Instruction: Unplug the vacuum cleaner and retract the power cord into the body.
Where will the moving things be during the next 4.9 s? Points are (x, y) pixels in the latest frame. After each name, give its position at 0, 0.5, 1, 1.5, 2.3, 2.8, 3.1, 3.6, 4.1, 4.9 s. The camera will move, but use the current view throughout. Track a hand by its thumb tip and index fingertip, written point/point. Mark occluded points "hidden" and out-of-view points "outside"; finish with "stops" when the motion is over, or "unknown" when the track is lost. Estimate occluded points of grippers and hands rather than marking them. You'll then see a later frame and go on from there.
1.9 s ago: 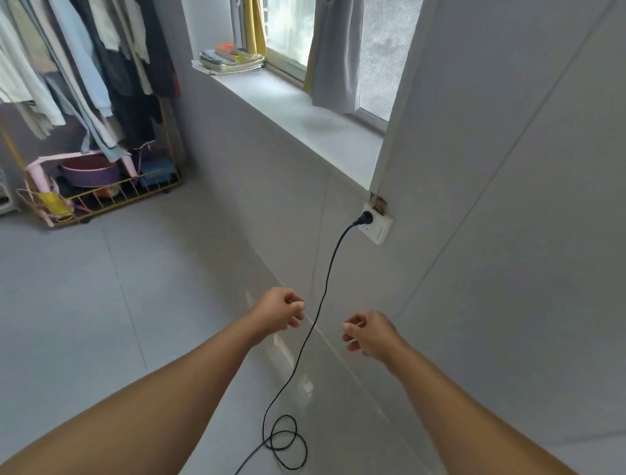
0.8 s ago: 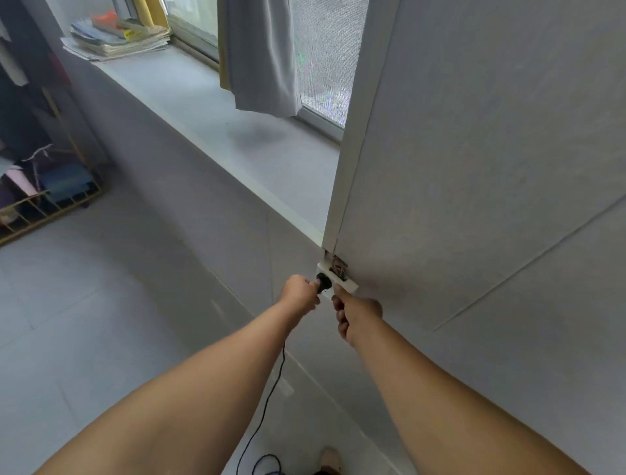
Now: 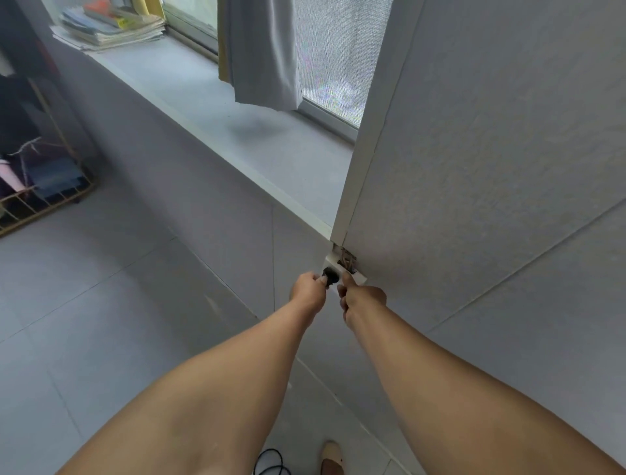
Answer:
black power cord with plug: (330, 276) (299, 283) (223, 354) outside outside outside outside outside outside outside
left hand: (323, 276)/(326, 287) (287, 289)/(290, 295) (212, 365)/(219, 376) outside outside outside outside outside outside outside
right hand: (340, 272)/(340, 290) (320, 277)/(323, 291) (214, 358)/(228, 369) outside outside outside outside outside outside outside

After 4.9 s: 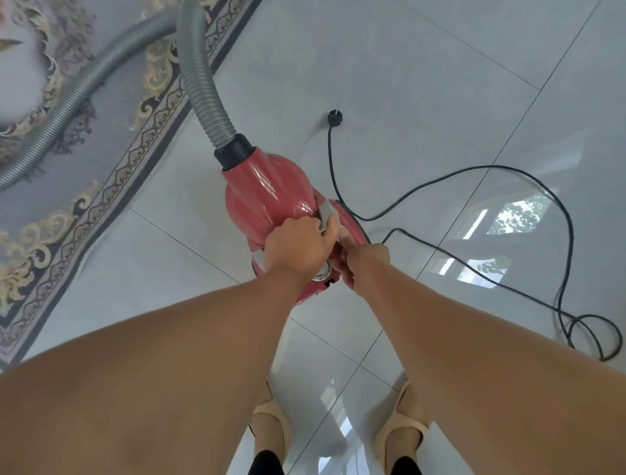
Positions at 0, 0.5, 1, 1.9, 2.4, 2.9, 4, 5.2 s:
black power cord with plug: (335, 119) (335, 119) hidden hidden hidden hidden outside outside
red canister vacuum cleaner: (286, 217) (284, 212) (286, 210) (269, 211) (273, 200) (277, 188) outside outside
gray ribbed vacuum hose: (127, 47) (127, 47) (127, 47) (127, 47) (127, 47) (127, 47) outside outside
left hand: (333, 210)/(319, 247) (332, 210)/(318, 247) (332, 211)/(317, 247) (309, 225)/(311, 235) (207, 228)/(218, 226) (306, 237)/(301, 250) outside outside
right hand: (337, 231)/(342, 250) (340, 237)/(345, 248) (340, 236)/(345, 251) (331, 244)/(328, 243) unknown

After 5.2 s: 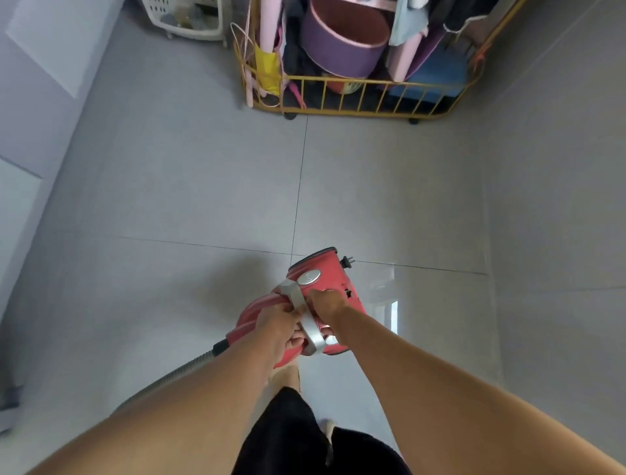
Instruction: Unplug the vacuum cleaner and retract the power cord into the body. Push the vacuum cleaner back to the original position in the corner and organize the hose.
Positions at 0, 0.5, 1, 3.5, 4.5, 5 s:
black power cord with plug: (346, 262) (383, 166) (425, 102) hidden hidden hidden
red canister vacuum cleaner: (299, 309) (321, 237) (362, 183) (402, 141) stops
gray ribbed vacuum hose: (171, 378) (248, 220) (309, 135) (277, 183) stops
left hand: (306, 308)/(309, 309) (347, 199)/(350, 202) (392, 127)/(391, 132) (374, 89)/(378, 84) (280, 205)/(278, 205) (231, 253)/(223, 254)
right hand: (308, 296)/(305, 306) (354, 185)/(349, 195) (393, 118)/(393, 124) (391, 88)/(388, 99) (306, 190)/(304, 198) unknown

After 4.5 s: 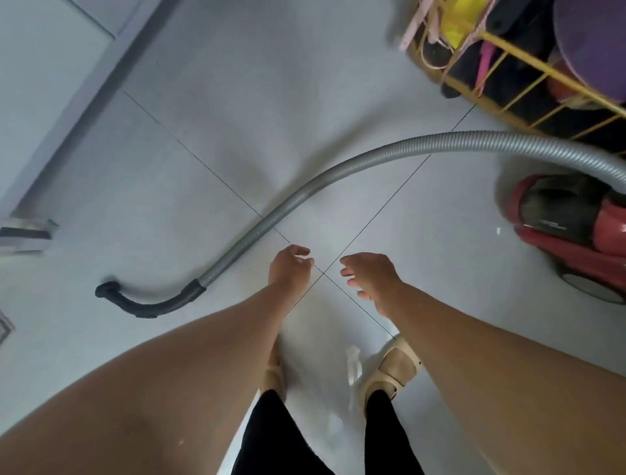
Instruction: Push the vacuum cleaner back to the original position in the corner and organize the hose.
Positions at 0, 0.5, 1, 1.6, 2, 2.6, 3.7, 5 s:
gray ribbed vacuum hose: (391, 153) (391, 153) (354, 164) (346, 34) outside (348, 142) (440, 337) (454, 364)
left hand: (309, 256)/(310, 250) (245, 245)/(240, 238) (264, 242)/(257, 234) (279, 186)/(269, 183) (344, 168)/(333, 167) (530, 291)/(507, 327) outside outside

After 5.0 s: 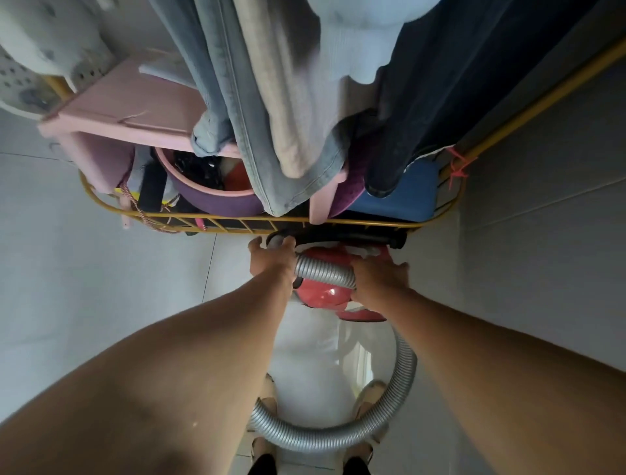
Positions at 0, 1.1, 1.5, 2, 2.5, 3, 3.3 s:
gray ribbed vacuum hose: (337, 437) outside outside (344, 436) (366, 414) (368, 411) (358, 417)
left hand: (290, 235)/(266, 237) (174, 270)/(157, 281) (146, 304)/(134, 326) unknown
right hand: (353, 290)/(356, 266) (308, 322)/(306, 298) (304, 310)/(301, 284) (371, 264)/(368, 238) (385, 248)/(383, 231) (373, 239)/(377, 228) (369, 241)/(379, 236)

